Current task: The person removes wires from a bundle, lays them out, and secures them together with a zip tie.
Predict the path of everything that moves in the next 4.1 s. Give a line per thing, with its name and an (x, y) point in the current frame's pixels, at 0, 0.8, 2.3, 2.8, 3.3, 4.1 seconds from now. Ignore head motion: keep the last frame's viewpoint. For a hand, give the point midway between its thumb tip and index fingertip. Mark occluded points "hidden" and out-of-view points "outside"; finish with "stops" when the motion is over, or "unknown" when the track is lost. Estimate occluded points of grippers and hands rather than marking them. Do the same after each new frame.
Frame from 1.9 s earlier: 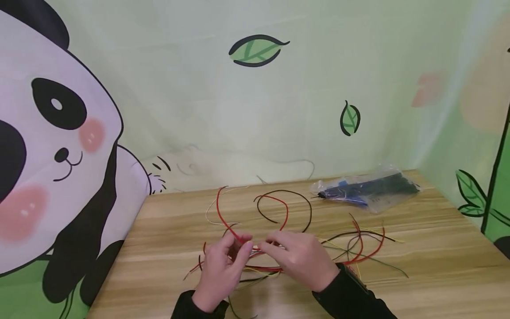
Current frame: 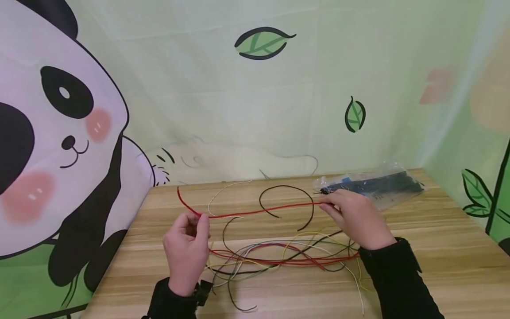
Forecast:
red wire: (259, 211) (264, 230) (272, 252) stops
left hand: (207, 215) (205, 219) (219, 234) (222, 233) (230, 229) (230, 229)
right hand: (312, 203) (322, 223) (313, 230) (310, 220) (307, 210) (299, 207)

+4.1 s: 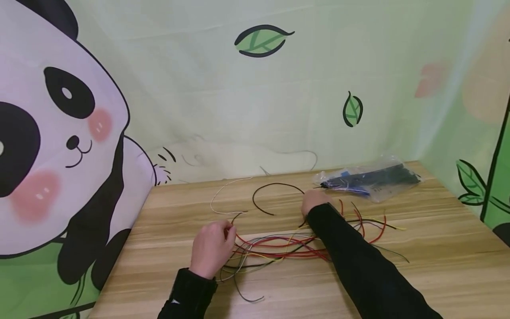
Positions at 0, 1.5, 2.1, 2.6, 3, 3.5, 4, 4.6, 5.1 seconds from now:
black wire: (283, 183) (256, 170) (249, 220) (258, 229) (257, 232) (257, 231) (258, 224) (264, 215) (265, 220)
left hand: (234, 224) (236, 216) (241, 209) (250, 224) (254, 227) (253, 227) (245, 222) (238, 217) (237, 224)
right hand: (300, 202) (277, 194) (267, 212) (266, 225) (256, 232) (258, 230) (270, 218) (289, 206) (291, 211)

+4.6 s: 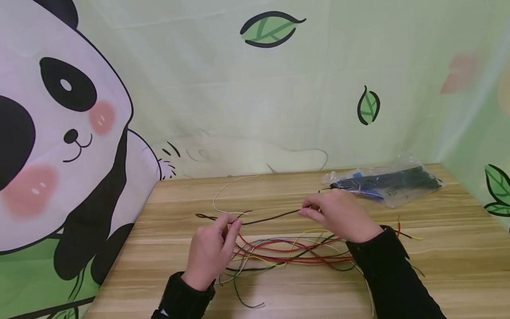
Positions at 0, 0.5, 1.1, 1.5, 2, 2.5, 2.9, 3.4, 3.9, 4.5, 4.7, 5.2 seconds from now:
black wire: (267, 219) (268, 224) (273, 224) (275, 239) (281, 232) (283, 231) (283, 247) (283, 252) (278, 254) stops
left hand: (239, 220) (238, 226) (233, 229) (236, 243) (233, 243) (227, 244) (226, 248) (224, 249) (233, 240) (219, 226) (214, 224) (212, 223)
right hand: (295, 210) (296, 215) (306, 219) (309, 230) (335, 217) (342, 222) (340, 227) (338, 225) (328, 219) (271, 206) (251, 209) (241, 207)

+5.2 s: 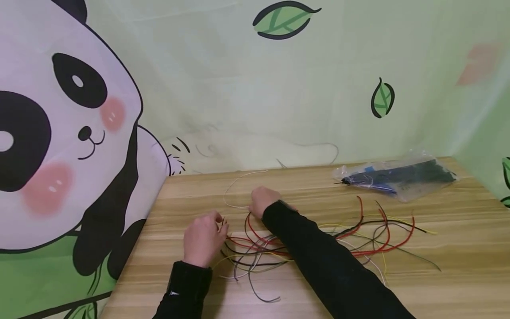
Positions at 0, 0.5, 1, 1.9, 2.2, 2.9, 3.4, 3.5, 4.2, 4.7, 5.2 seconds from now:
white wire: (227, 189) (226, 189) (227, 197) (266, 220) (269, 224) (274, 224) (278, 215) (281, 212) (301, 205) (303, 218) (303, 228)
left hand: (224, 218) (226, 220) (229, 217) (259, 222) (258, 224) (258, 222) (252, 218) (249, 216) (242, 214) (244, 223) (244, 232)
right hand: (252, 203) (251, 204) (256, 199) (269, 213) (274, 217) (282, 218) (298, 207) (304, 203) (350, 189) (352, 205) (354, 211)

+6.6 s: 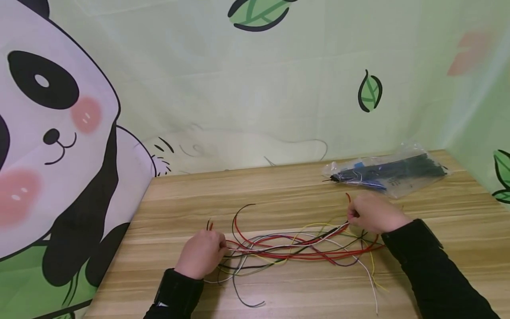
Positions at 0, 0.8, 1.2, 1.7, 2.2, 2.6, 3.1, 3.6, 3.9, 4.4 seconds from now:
left hand: (226, 243) (224, 239) (225, 238) (223, 228) (230, 226) (233, 227) stops
right hand: (342, 215) (340, 214) (337, 212) (327, 202) (324, 182) (315, 180) (319, 179) (321, 180) (317, 180) (307, 181)

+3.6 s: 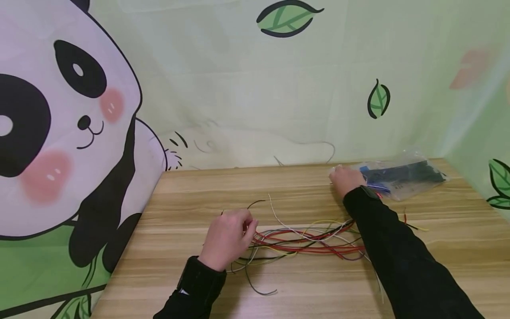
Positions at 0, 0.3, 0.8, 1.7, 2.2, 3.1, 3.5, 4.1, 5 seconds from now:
black zip tie: hidden hidden hidden (318, 174) (332, 148) (322, 161) (307, 185) (295, 211) (274, 195)
left hand: (250, 220) (252, 220) (253, 220) (254, 221) (254, 221) (259, 217) (263, 209) (262, 200) (269, 179)
right hand: (327, 180) (324, 180) (315, 181) (295, 163) (327, 123) (349, 131) (351, 161) (332, 180) (301, 208)

